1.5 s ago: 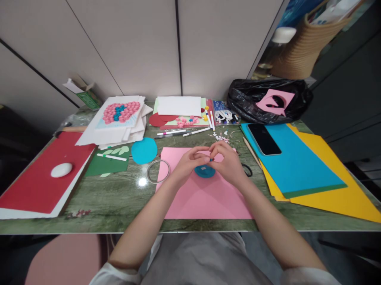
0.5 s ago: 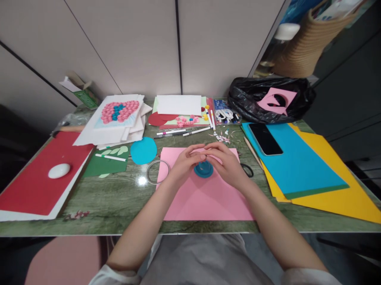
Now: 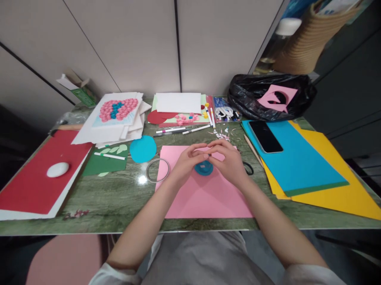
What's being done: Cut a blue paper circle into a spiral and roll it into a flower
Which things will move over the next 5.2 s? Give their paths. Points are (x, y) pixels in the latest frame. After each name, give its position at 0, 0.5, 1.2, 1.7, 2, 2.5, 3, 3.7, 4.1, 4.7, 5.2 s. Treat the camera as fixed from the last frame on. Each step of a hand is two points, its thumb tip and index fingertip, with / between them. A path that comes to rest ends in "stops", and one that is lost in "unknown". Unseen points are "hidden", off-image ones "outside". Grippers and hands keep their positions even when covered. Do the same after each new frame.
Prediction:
right hand: (208, 156)/(205, 155) (210, 157)/(211, 158) (205, 156)/(203, 153) (205, 156)/(200, 156) (207, 156)/(205, 156) (206, 157)/(199, 154) (207, 155)/(206, 155) (207, 155)/(201, 152) (207, 155)/(198, 151) (209, 154)/(210, 154) (207, 155)/(208, 155)

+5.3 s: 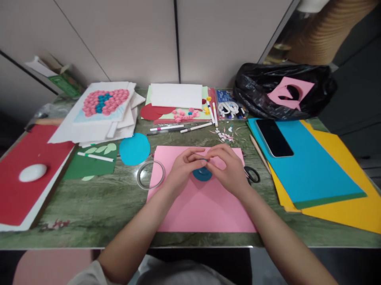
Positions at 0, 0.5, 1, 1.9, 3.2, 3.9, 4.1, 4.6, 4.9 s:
left hand: (208, 163)/(205, 152) (205, 163)/(205, 151) (210, 163)/(206, 152) (213, 167)/(210, 153) (214, 168)/(212, 154) (210, 163)/(206, 149) (209, 161)/(205, 148) (164, 137)/(167, 134) (162, 139)/(162, 133)
right hand: (208, 162)/(205, 161) (205, 162)/(201, 160) (207, 161)/(207, 163) (208, 161)/(209, 164) (207, 162)/(211, 167) (206, 163)/(200, 160) (206, 163)/(199, 162) unknown

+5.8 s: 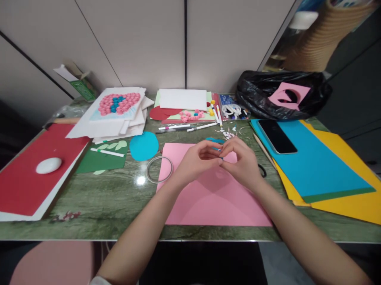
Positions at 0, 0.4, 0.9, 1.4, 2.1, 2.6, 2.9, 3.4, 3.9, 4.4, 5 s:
left hand: (225, 162)/(222, 150) (222, 159)/(216, 148) (218, 155)/(213, 144) (226, 159)/(220, 146) (214, 157)/(215, 144) (218, 153)/(214, 142) (223, 156)/(219, 145) (219, 153)/(213, 142) (221, 153)/(214, 142) (225, 158)/(220, 146) (220, 156)/(215, 144)
right hand: (216, 159)/(223, 159) (217, 158)/(219, 158) (218, 154)/(207, 151) (219, 154)/(223, 155) (217, 155)/(210, 152) (218, 153)/(212, 151) (217, 154)/(220, 156) (217, 154)/(216, 152) (218, 153)/(212, 151) (218, 154)/(221, 156) (216, 156)/(209, 152)

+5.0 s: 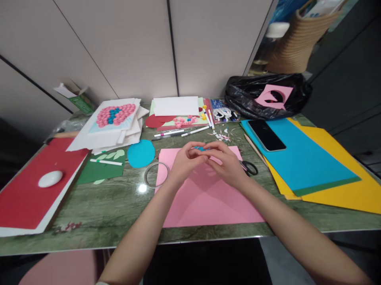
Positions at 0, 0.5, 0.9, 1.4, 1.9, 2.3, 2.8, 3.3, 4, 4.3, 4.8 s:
blue paper spiral: (200, 149) (212, 164) (213, 170) (213, 168) (211, 166) (214, 169) (211, 173) (208, 172) (212, 175) stops
left hand: (209, 157)/(205, 147) (212, 159)/(209, 149) (213, 158)/(208, 148) (208, 154)/(204, 146) (209, 156)/(205, 145) (216, 160)/(212, 148) (211, 156)/(206, 146) (215, 160)/(209, 145) (217, 162)/(211, 146) (210, 156)/(205, 142) (213, 158)/(208, 145)
right hand: (206, 158)/(199, 155) (210, 156)/(211, 157) (210, 157)/(212, 158) (208, 155)/(205, 153) (208, 154)/(202, 152) (211, 155)/(211, 156) (208, 157)/(207, 155) (210, 156)/(203, 154) (210, 157)/(212, 159) (208, 157)/(205, 154) (210, 155)/(204, 154)

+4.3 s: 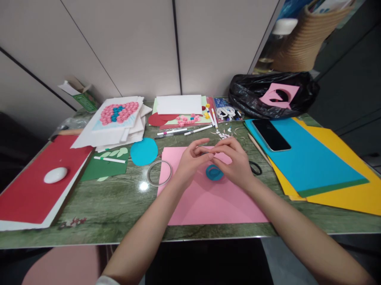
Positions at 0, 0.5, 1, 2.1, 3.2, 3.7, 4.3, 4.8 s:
left hand: (214, 155)/(209, 141) (217, 157)/(213, 144) (218, 159)/(214, 145) (219, 159)/(214, 147) (218, 158)/(214, 148) (213, 153)/(206, 142) (212, 155)/(210, 145) (216, 157)/(210, 144)
right hand: (212, 156)/(210, 152) (214, 154)/(209, 152) (214, 154)/(214, 155) (214, 155)/(217, 157) (214, 155)/(217, 157) (212, 155)/(208, 151) (211, 155)/(211, 154) (212, 156)/(213, 155)

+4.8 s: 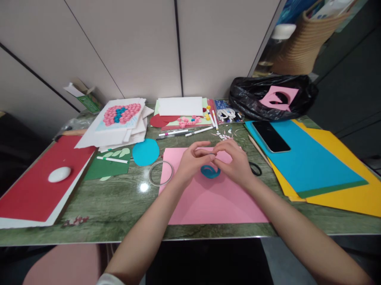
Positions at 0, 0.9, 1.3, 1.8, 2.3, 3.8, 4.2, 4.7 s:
blue paper spiral: (210, 170) (220, 170) (216, 170) (209, 170) (217, 171) (210, 171) (215, 167) (216, 172)
right hand: (213, 156)/(213, 156) (215, 157)/(216, 156) (214, 157)/(215, 156) (212, 158)/(206, 155) (214, 155)/(213, 155) (212, 156)/(203, 153) (213, 155)/(213, 155) (212, 157)/(208, 153)

